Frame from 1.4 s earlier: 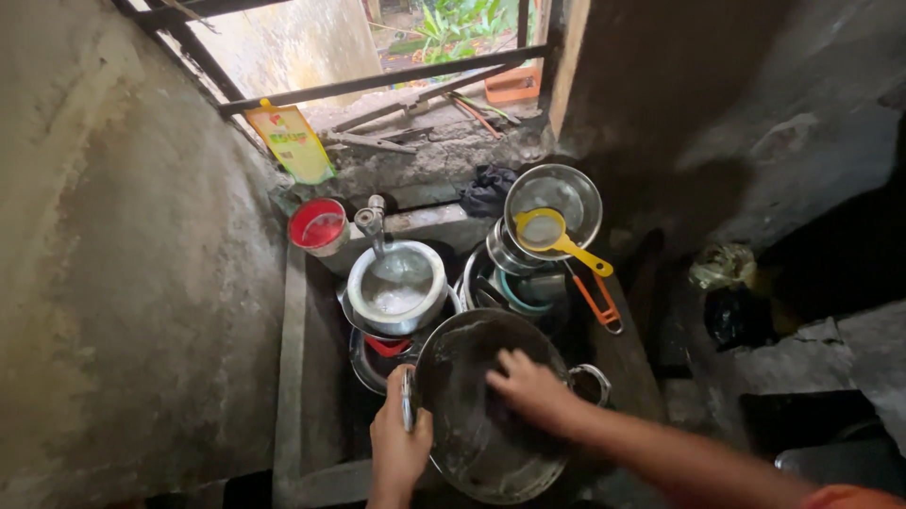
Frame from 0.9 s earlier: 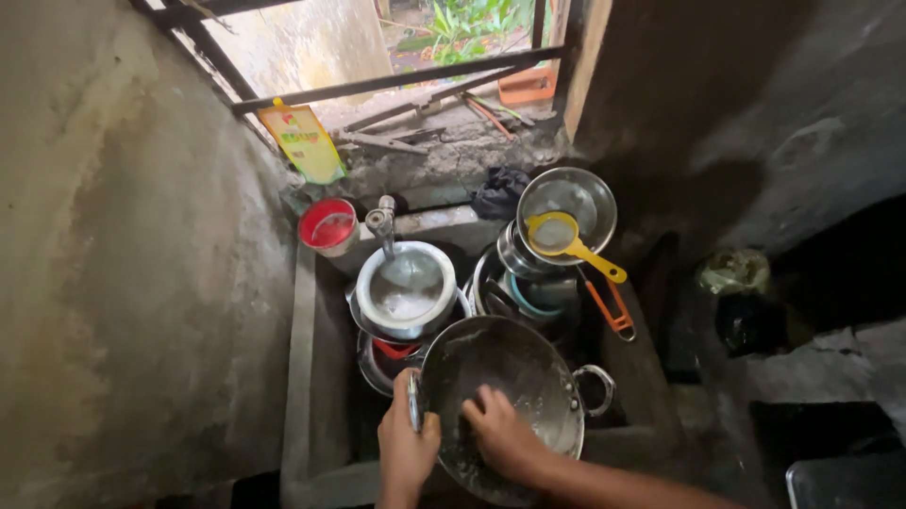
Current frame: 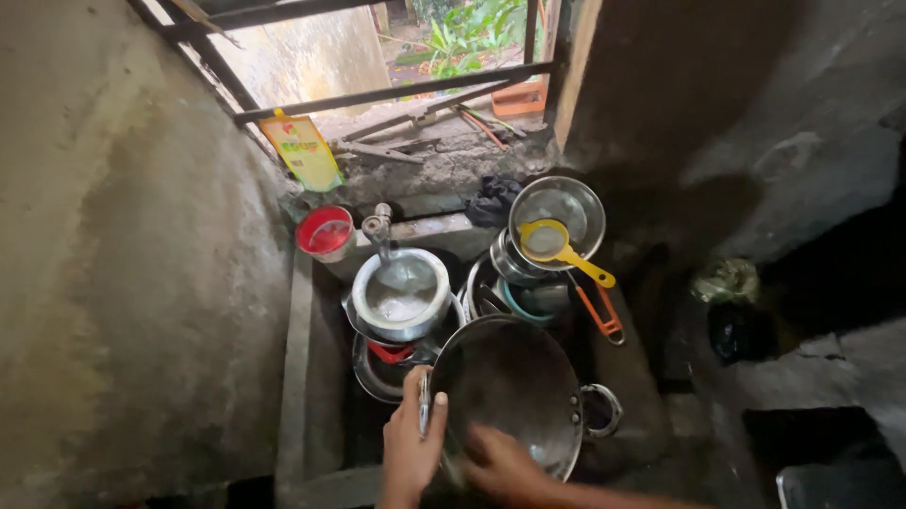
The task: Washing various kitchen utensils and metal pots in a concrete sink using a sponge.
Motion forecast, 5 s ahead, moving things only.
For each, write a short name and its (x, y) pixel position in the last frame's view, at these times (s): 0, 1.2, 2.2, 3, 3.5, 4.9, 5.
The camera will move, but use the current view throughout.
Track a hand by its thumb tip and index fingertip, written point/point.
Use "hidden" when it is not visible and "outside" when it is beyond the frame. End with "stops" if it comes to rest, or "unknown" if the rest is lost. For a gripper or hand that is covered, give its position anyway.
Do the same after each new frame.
two-handled metal wok: (503, 410) (506, 404) (502, 406) (507, 403) (501, 403) (498, 394) (496, 393)
green scrub sponge: hidden hidden (549, 408) (484, 386) (440, 371) (469, 457) (474, 460)
left hand: (439, 399)/(422, 365) (435, 417)/(421, 366) (434, 413)/(421, 363) stops
right hand: (462, 453)/(471, 432) (507, 412)/(490, 400) (550, 440)/(533, 426) (495, 468)/(487, 458) (435, 384)/(437, 368) (490, 460)/(483, 441) (503, 466)/(488, 449)

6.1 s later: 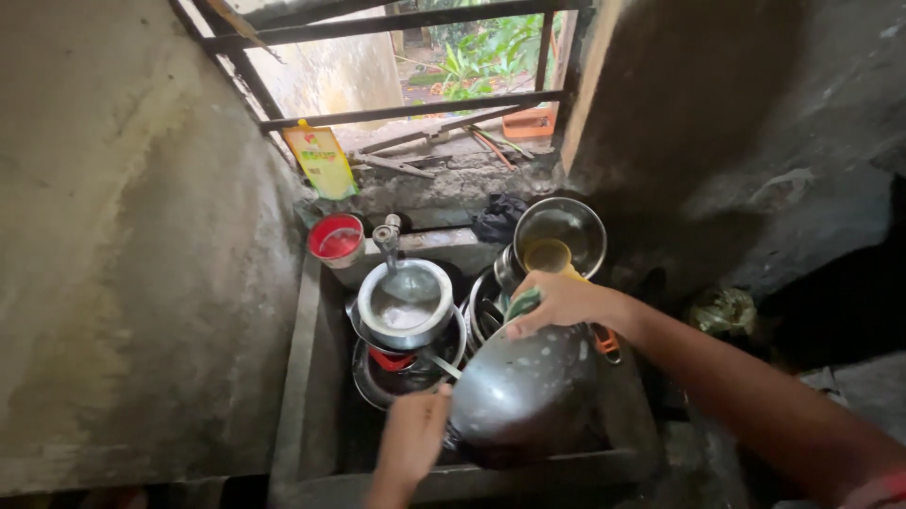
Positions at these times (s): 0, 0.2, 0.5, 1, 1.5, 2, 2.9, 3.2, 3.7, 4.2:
two-handled metal wok: (527, 393) (528, 387) (505, 391) (506, 393) (499, 399) (478, 413) (484, 408) (482, 405) (484, 398) (499, 394)
green scrub sponge: (522, 304) (511, 293) (483, 338) (502, 314) (493, 319) hidden hidden hidden (481, 359) (524, 320)
left hand: (442, 388)/(438, 413) (464, 383)/(455, 414) (444, 373)/(450, 405) (429, 378)/(449, 395) (418, 385)/(437, 386) (415, 391)/(413, 388) (420, 390)/(420, 385) (421, 387)/(419, 383) (425, 386)/(421, 383) (438, 381)/(435, 374)
right hand: (512, 339)/(514, 334) (495, 317)/(501, 316) (492, 339)/(484, 328) (499, 317)/(493, 304) (497, 324)/(491, 313) (516, 349)/(511, 335) (502, 350)/(496, 333) (506, 350)/(499, 334) (492, 364)/(481, 342) (524, 323)/(515, 306)

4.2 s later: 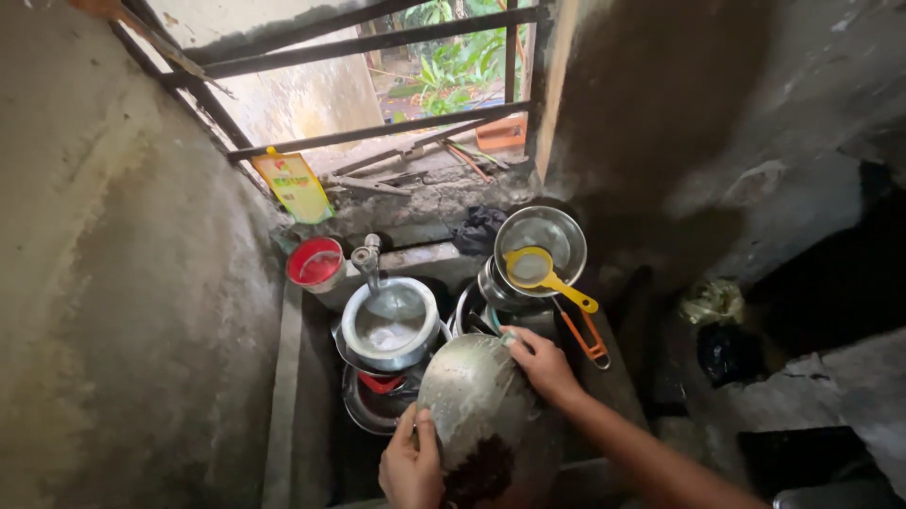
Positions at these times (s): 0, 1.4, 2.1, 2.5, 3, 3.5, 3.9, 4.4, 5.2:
two-handled metal wok: (488, 418) (480, 421) (481, 420) (470, 423) (487, 408) (508, 408) (470, 408) (457, 421) (515, 416)
green scrub sponge: (508, 339) hidden (476, 390) (464, 407) hidden hidden hidden hidden (527, 331)
left hand: (424, 412)/(422, 402) (419, 407)/(415, 406) (417, 405)/(414, 405) (410, 415)/(408, 413) (424, 404)/(422, 394) (451, 396)/(446, 384) (408, 402)/(405, 397) (389, 427)/(394, 418) (448, 422)/(429, 447)
right hand: (508, 343)/(498, 325) (490, 373)/(479, 351) (489, 389)/(475, 365) (475, 412)/(462, 384) (449, 380)/(435, 353) (464, 348)/(453, 330) (449, 402)/(434, 378) (474, 391)/(468, 367) (538, 308)/(512, 320)

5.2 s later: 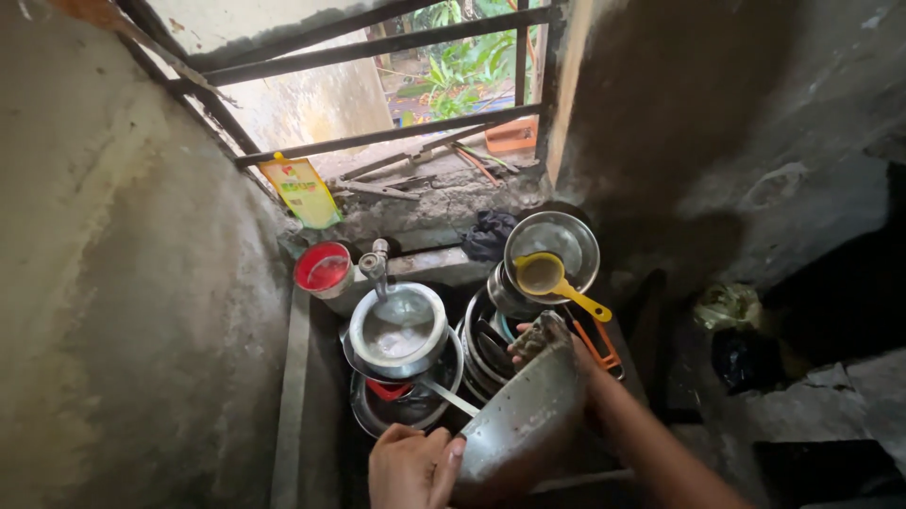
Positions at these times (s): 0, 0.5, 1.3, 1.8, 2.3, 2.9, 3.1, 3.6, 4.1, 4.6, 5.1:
two-handled metal wok: (524, 428) (518, 461) (477, 451) (492, 456) (495, 457) (492, 450) (496, 450) stops
green scrub sponge: (535, 339) (556, 384) (567, 433) hidden hidden (478, 487) (435, 411) (434, 443) (439, 449) (444, 455) (449, 460)
left hand: (455, 436)/(435, 461) (475, 488)/(441, 489) (409, 454)/(391, 432) (425, 454)/(413, 413) (421, 473)/(402, 412) (423, 466)/(402, 414) (424, 446)/(407, 413) (424, 443)/(408, 415) (431, 450)/(416, 406) (429, 442)/(417, 404) (431, 464)/(406, 411)
right hand: (547, 316)/(520, 328) (566, 383)/(543, 379) (566, 448)/(556, 450) (536, 422)/(515, 412) outside/(510, 506) (482, 494)/(477, 454) (429, 436)/(436, 419) (424, 447)/(433, 426) (501, 401)/(489, 384) outside (449, 479)/(443, 450)

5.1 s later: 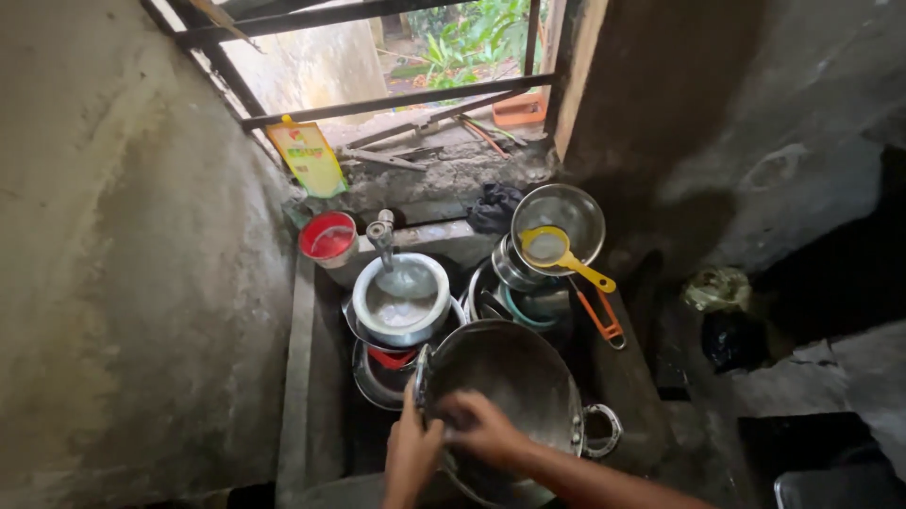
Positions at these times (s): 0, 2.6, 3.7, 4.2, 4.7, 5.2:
two-handled metal wok: (501, 413) hidden hidden (360, 416) (347, 401) (325, 392)
green scrub sponge: (450, 418) (322, 238) stops
small steel cup: hidden hidden (520, 394) (518, 357) (436, 335) (359, 329)
right hand: (450, 436)/(444, 409) (503, 405)/(499, 394) (535, 414)/(534, 405) (529, 381)/(532, 373) (451, 353)/(456, 343) (378, 323)/(367, 310)

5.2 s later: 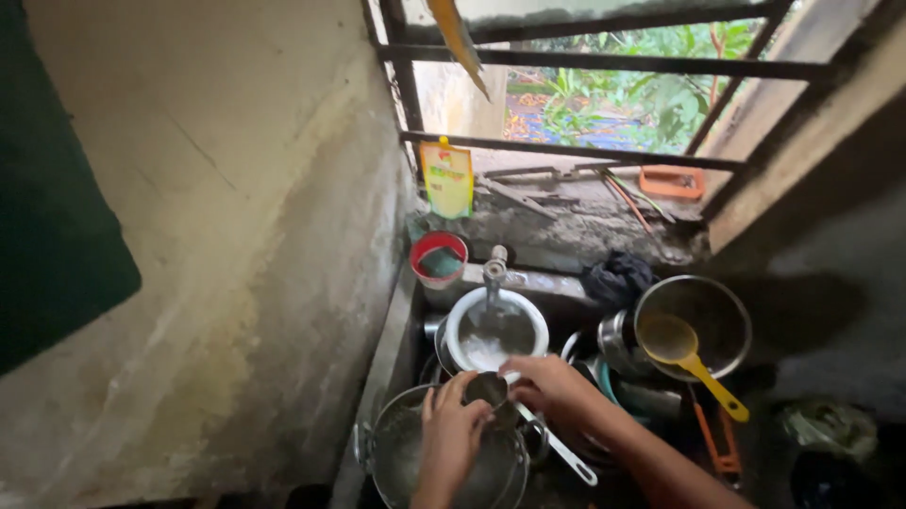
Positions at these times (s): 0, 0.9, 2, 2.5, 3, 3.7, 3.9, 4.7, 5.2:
green scrub sponge: (440, 262) hidden (533, 377) (554, 392) (575, 407) hidden hidden (558, 420) (551, 398)
small steel cup: (488, 394) (439, 327) (524, 395) (536, 399) (539, 426) (549, 425) (548, 434) (528, 424) (515, 426)
left hand: (485, 419)/(488, 413) (425, 339)/(424, 336) (517, 398)/(527, 394) (554, 402)/(523, 378) (546, 442)/(532, 401) (547, 431)/(538, 396) (534, 406)/(537, 394) (512, 430)/(513, 404) (517, 458)/(505, 421)
right hand: (513, 396)/(503, 377) (440, 259)/(434, 244) (525, 428)/(518, 373) (557, 401)/(523, 409) (598, 412)/(589, 408) (550, 453)/(543, 434) (533, 471)/(529, 448) (537, 437)/(532, 422) (528, 394)/(525, 400)

